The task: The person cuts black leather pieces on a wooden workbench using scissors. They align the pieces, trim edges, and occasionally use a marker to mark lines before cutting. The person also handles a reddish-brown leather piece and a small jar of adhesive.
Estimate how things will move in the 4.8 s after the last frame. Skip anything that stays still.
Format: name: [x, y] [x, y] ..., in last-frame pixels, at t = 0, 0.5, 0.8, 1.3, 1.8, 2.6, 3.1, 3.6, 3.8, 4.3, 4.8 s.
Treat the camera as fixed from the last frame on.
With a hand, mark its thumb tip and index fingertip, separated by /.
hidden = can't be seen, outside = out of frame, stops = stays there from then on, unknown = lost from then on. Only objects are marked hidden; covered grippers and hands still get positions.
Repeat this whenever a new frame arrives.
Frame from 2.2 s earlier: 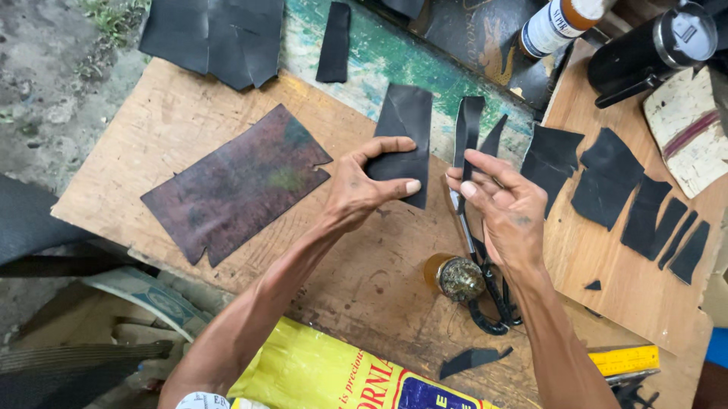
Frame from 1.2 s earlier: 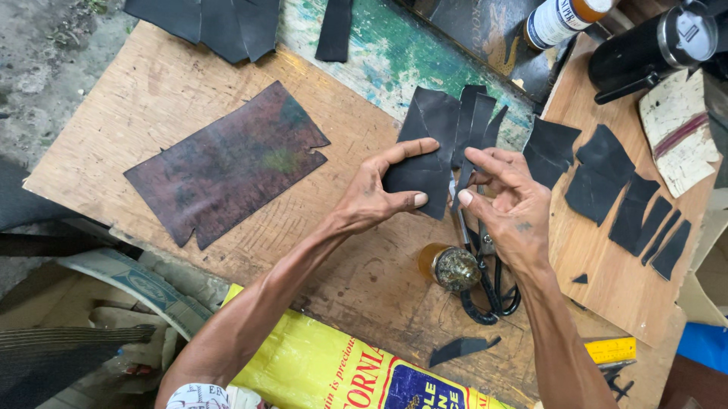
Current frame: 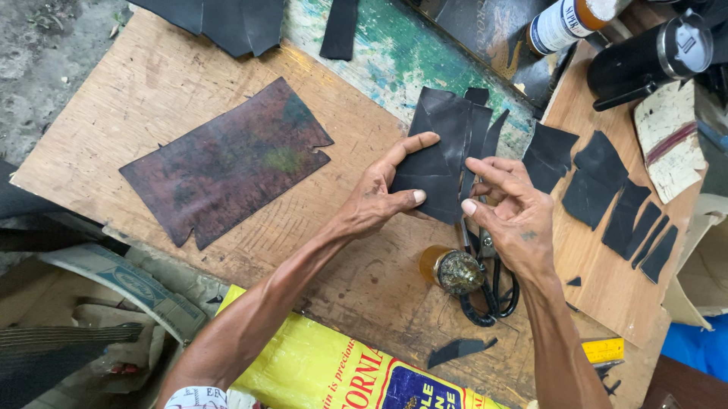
black leather patchwork panel: [433, 152] [432, 153] [432, 153] [434, 159] [435, 152] [439, 169] [431, 164] [431, 168] [429, 170] [427, 175] [424, 179]
narrow tapered black leather strip: [474, 153] [474, 154] [474, 154] [476, 157] [471, 156] [484, 169] [483, 171] [476, 172] [471, 174] [465, 178] [463, 181]
left hand: [429, 198]/[434, 137] [427, 198]/[433, 138] [428, 197]/[430, 138] [429, 203]/[435, 140] [430, 200]/[444, 157] [445, 206]/[459, 161] [443, 198]/[455, 146] [441, 198]/[453, 156] [441, 200]/[453, 156] [439, 199]/[448, 165] [438, 201]/[444, 161]
right hand: [463, 208]/[471, 165] [458, 208]/[469, 165] [459, 207]/[470, 164] [457, 207]/[475, 164] [468, 209]/[481, 171] [465, 203]/[481, 165] [459, 219]/[487, 156] [461, 216]/[480, 158] [454, 217]/[471, 162] [456, 218]/[467, 170] [454, 214]/[465, 172]

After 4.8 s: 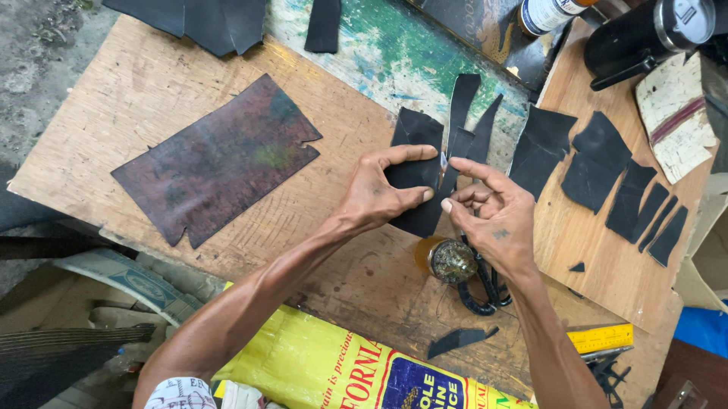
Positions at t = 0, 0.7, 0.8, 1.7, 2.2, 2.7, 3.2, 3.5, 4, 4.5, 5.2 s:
black leather patchwork panel: [414, 172] [406, 186] [409, 185] [405, 190] [408, 191] [406, 192] [406, 193] [402, 196] [400, 197] [398, 203] [398, 220]
narrow tapered black leather strip: [453, 170] [446, 184] [445, 185] [439, 186] [446, 188] [443, 190] [439, 189] [439, 193] [435, 195] [437, 197] [433, 210]
left hand: [428, 192]/[433, 152] [419, 200]/[429, 163] [424, 202]/[431, 158] [428, 202]/[424, 163] [423, 201]/[427, 164] [422, 208]/[428, 164] [423, 207]/[426, 162] [419, 201]/[425, 162] [418, 202]/[423, 163] [420, 198]/[422, 166] [421, 193]/[421, 172]
right hand: [445, 205]/[454, 162] [448, 213]/[450, 174] [440, 210]/[447, 174] [437, 213]/[449, 178] [443, 203]/[452, 170] [440, 206]/[450, 171] [434, 206]/[444, 173] [441, 208]/[446, 174] [432, 207]/[440, 175] [439, 204]/[448, 171] [445, 195]/[453, 174]

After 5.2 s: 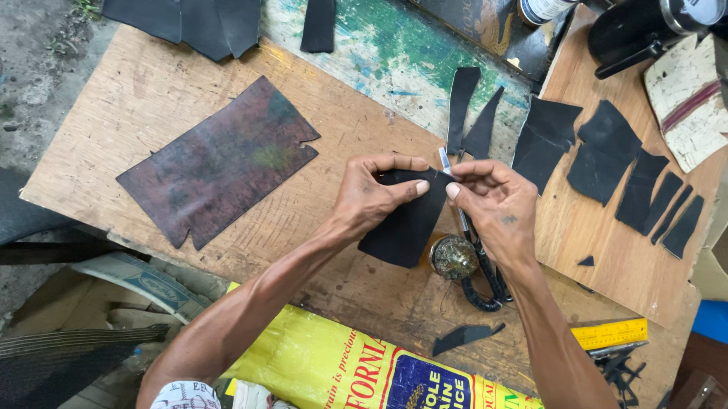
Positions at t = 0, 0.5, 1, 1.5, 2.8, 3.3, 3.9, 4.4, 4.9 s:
black leather patchwork panel: [402, 216] [402, 213] [400, 216] [403, 198] [384, 144] [384, 137] [398, 150] [402, 150] [403, 151]
narrow tapered black leather strip: [437, 204] [436, 204] [435, 207] [437, 193] [416, 139] [416, 128] [433, 142] [439, 142] [440, 144]
curved black leather strip: [460, 108] [460, 108] [460, 108] [460, 108] [467, 110] [488, 133] [464, 152] stops
left hand: [424, 188]/[424, 166] [425, 185]/[418, 151] [428, 183]/[418, 160] [428, 170]/[414, 139] [393, 178]/[401, 153] [388, 171]/[394, 148] [402, 184]/[408, 159] [403, 184]/[411, 156] [405, 185]/[412, 162]
right hand: [449, 189]/[457, 167] [446, 182]/[463, 159] [440, 179]/[463, 158] [436, 175]/[463, 140] [459, 127]/[489, 95] [478, 152]/[479, 145] [450, 191]/[457, 166] [452, 188]/[462, 160] [448, 195]/[458, 163]

